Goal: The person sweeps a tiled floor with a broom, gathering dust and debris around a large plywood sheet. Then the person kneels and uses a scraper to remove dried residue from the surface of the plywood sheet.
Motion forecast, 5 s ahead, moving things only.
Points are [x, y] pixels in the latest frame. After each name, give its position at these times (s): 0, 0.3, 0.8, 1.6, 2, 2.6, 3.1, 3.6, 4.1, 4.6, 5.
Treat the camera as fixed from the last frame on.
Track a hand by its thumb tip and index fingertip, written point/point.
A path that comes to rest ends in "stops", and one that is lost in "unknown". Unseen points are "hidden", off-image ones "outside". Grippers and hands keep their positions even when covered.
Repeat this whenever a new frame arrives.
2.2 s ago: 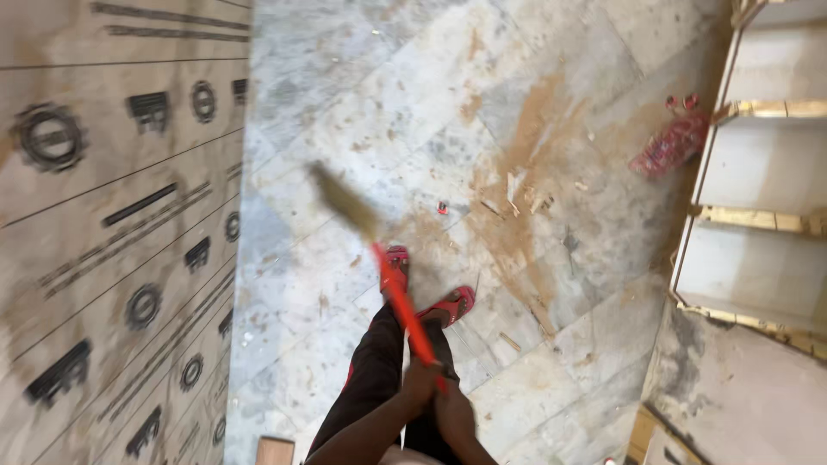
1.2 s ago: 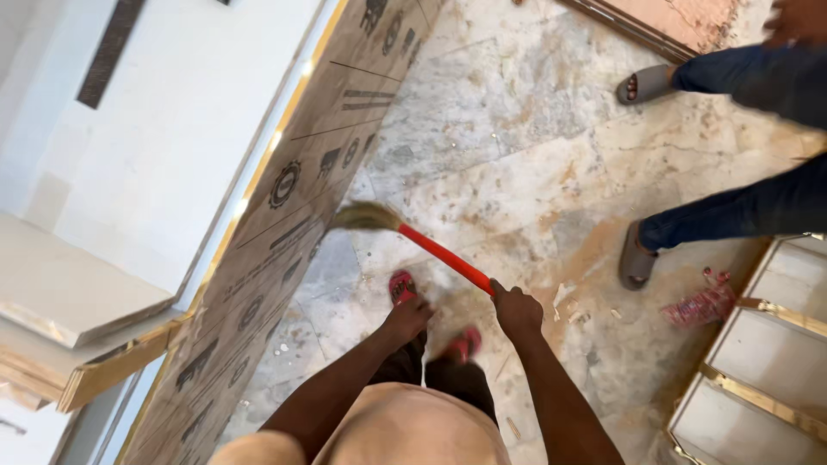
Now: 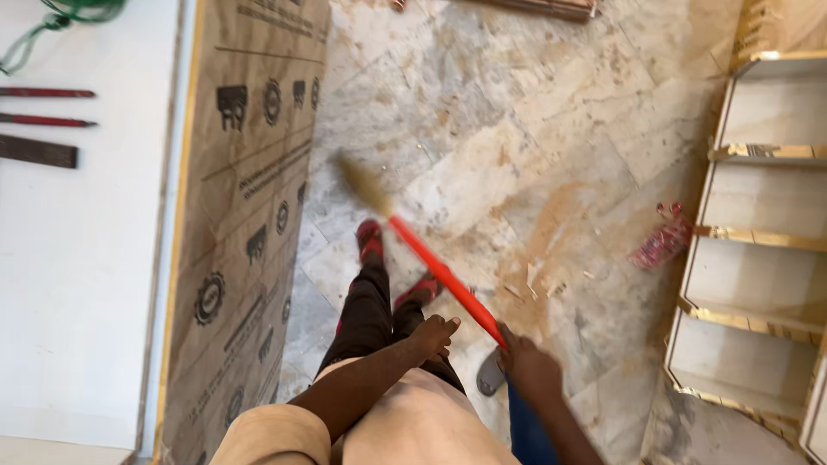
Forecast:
grass broom with red handle: [424, 253] [369, 236] [390, 77] [454, 97] [383, 94] [391, 97] [506, 192] [419, 217] [411, 231] [510, 227] [470, 57]
small red and white packet: [398, 5] [398, 5] [398, 5] outside [637, 122] stops
left hand: [460, 317]/[449, 325] [439, 255]/[441, 264] [458, 148]/[456, 147] [445, 186]/[435, 165] [400, 202]/[384, 179] [384, 219]/[373, 202] [456, 285]/[455, 256] [433, 298]/[427, 278] [421, 339]/[412, 316] [484, 316]/[482, 306] [508, 162]/[508, 176]
right hand: [501, 353]/[503, 325] [445, 239]/[435, 233] [453, 146]/[457, 135] [434, 193]/[438, 184] [397, 212]/[405, 200] [384, 223]/[393, 213] [450, 292]/[463, 282] [429, 311]/[431, 303] [425, 357]/[431, 337] [471, 331]/[492, 318] [509, 178]/[522, 156]

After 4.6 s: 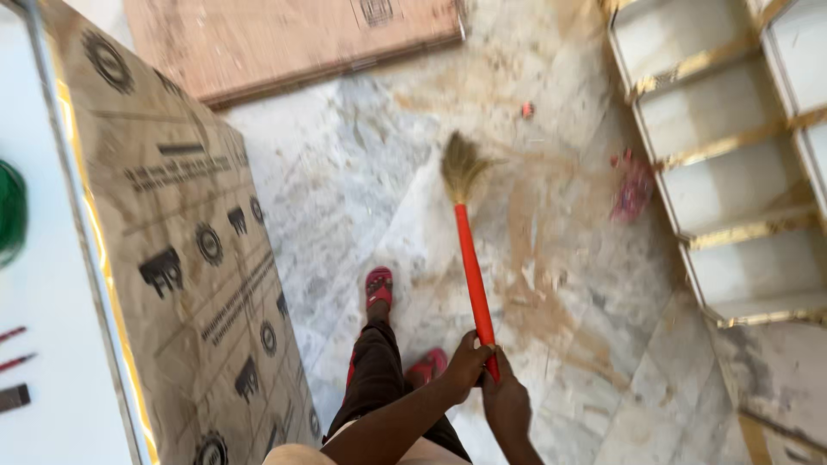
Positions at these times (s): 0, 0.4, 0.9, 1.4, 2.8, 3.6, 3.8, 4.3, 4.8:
grass broom with red handle: [468, 252] [348, 133] outside outside outside [144, 3] [183, 11] [354, 54] [343, 60]
left hand: [489, 347]/[483, 336] [431, 202]/[438, 213] outside outside outside outside/[210, 31] [271, 21]/[256, 34] [438, 101]/[397, 112] [428, 104]/[413, 121]
right hand: [481, 371]/[496, 346] [432, 223]/[434, 197] outside outside outside outside outside/[265, 11] [434, 88]/[409, 74] [444, 66]/[440, 65]

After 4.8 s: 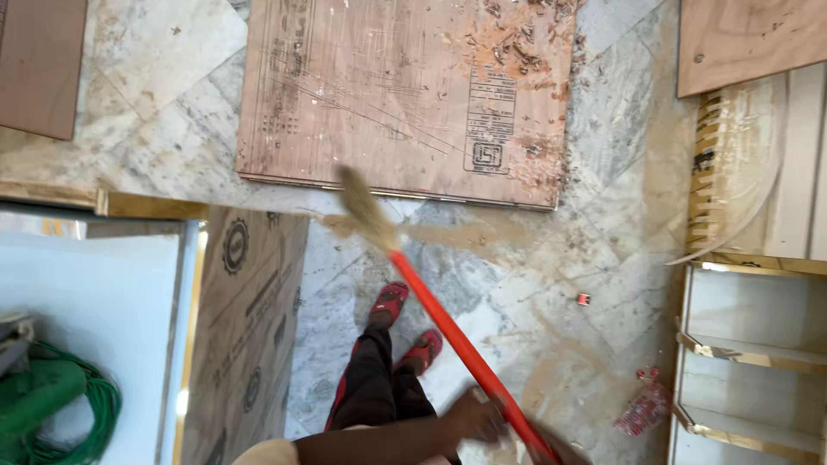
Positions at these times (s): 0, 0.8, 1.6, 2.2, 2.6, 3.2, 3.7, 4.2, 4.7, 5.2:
grass broom with red handle: [435, 313] [416, 250] [391, 346] [461, 348] [427, 356] [537, 312] [497, 363] [577, 350] [579, 363] [633, 395]
left hand: [496, 401]/[474, 387] [447, 307]/[446, 303] [424, 450]/[416, 439] [472, 430]/[467, 425] [447, 464]/[437, 454] [536, 386]/[529, 395] outside [577, 422]/[572, 427] [534, 450]/[527, 448] [603, 454]/[593, 459]
right hand: [529, 429]/[524, 404] [462, 328]/[464, 313] outside outside/[475, 455] outside [543, 413]/[551, 402] outside [594, 458]/[596, 446] outside outside

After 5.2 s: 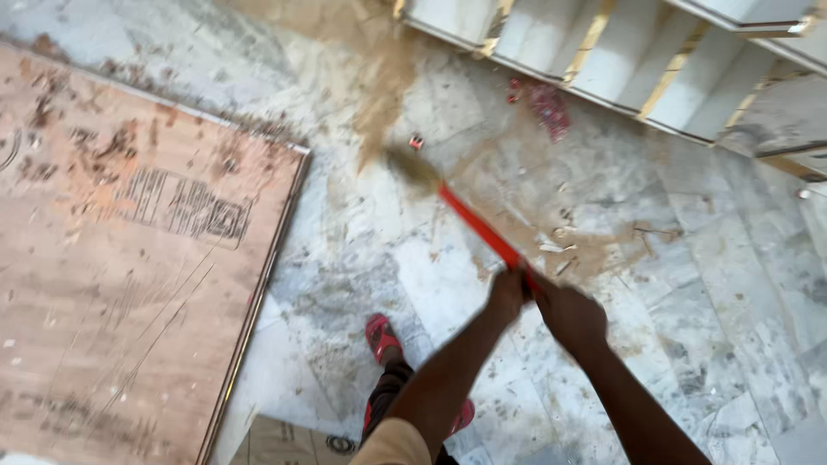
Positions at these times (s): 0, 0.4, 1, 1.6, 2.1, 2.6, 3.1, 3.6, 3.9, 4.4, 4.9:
grass broom with red handle: [468, 216] [438, 234] [572, 430] [495, 264] [565, 362] [532, 266] [567, 320] [545, 362] [544, 231] [616, 459] [570, 268]
left hand: [524, 257]/[527, 266] [505, 341]/[495, 336] outside [452, 300]/[447, 304] [486, 428]/[476, 421] [479, 304]/[479, 304] [502, 392]/[501, 376] [490, 379]/[488, 367] [508, 303]/[501, 281] outside/[549, 455] [531, 338]/[523, 312]
right hand: [535, 291]/[530, 273] [499, 372]/[508, 347] outside [461, 332]/[472, 314] [482, 432]/[513, 431] [472, 312]/[489, 309] [500, 405]/[525, 399] [475, 366]/[486, 365] [517, 315]/[527, 305] outside [541, 356]/[549, 344]

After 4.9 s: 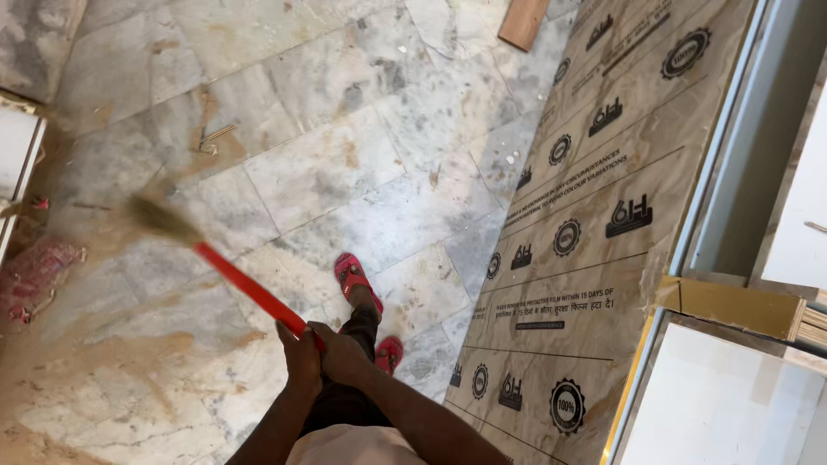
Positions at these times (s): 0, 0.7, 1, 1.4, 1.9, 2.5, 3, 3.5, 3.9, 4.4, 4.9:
grass broom with red handle: [233, 274] [455, 246] [404, 236] [343, 254] [422, 217] [219, 190] [454, 208] [257, 130] [491, 121] [263, 102] [498, 59]
left hand: [310, 331]/[286, 321] [454, 319]/[449, 300] [434, 340]/[418, 314] [349, 336]/[340, 325] [421, 314]/[415, 285] [347, 282]/[327, 266] [430, 251]/[416, 228] [372, 209]/[345, 200] [484, 190]/[475, 170] [383, 173]/[365, 166] [491, 132]/[480, 120]
right hand: [317, 349]/[314, 324] [443, 343]/[457, 319] [436, 362]/[444, 333] [333, 339]/[339, 317] [391, 346]/[413, 325] [304, 285]/[305, 252] [413, 265]/[423, 246] [350, 201]/[341, 170] [471, 209]/[477, 199] [366, 165]/[346, 148] [468, 150]/[470, 134]

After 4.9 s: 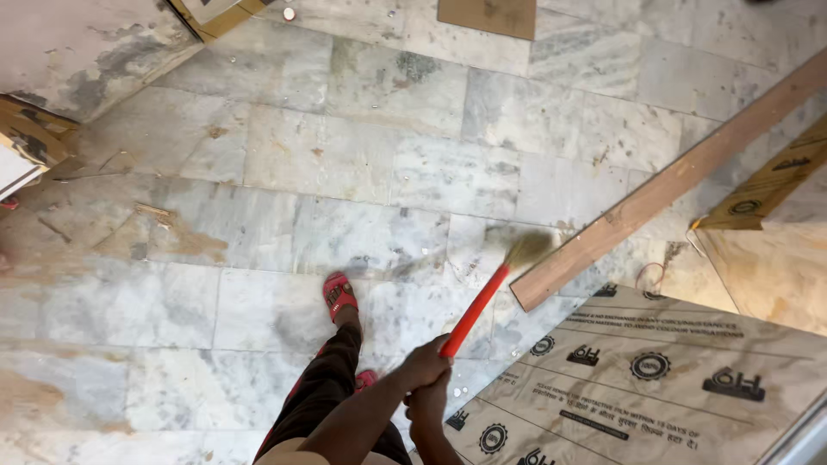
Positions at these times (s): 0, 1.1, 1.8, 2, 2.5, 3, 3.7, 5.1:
grass broom with red handle: [486, 293] [509, 215] [594, 85] [573, 113] [424, 99] [390, 74] [366, 142] [32, 238]
small white round cap: [288, 14] [288, 14] [288, 14] [288, 14] [288, 14] outside [255, 38] hidden
left hand: [450, 360]/[447, 335] [475, 252]/[460, 229] [596, 179]/[578, 157] [569, 172]/[556, 155] [502, 175]/[476, 166] [430, 151]/[417, 145] [411, 199]/[396, 189] [94, 316]/[97, 301]
right hand: [418, 377]/[429, 355] [463, 276]/[469, 260] [587, 203]/[597, 179] [553, 184]/[551, 176] [515, 195]/[507, 162] [433, 163]/[428, 145] [417, 263]/[411, 218] [91, 357]/[87, 317]

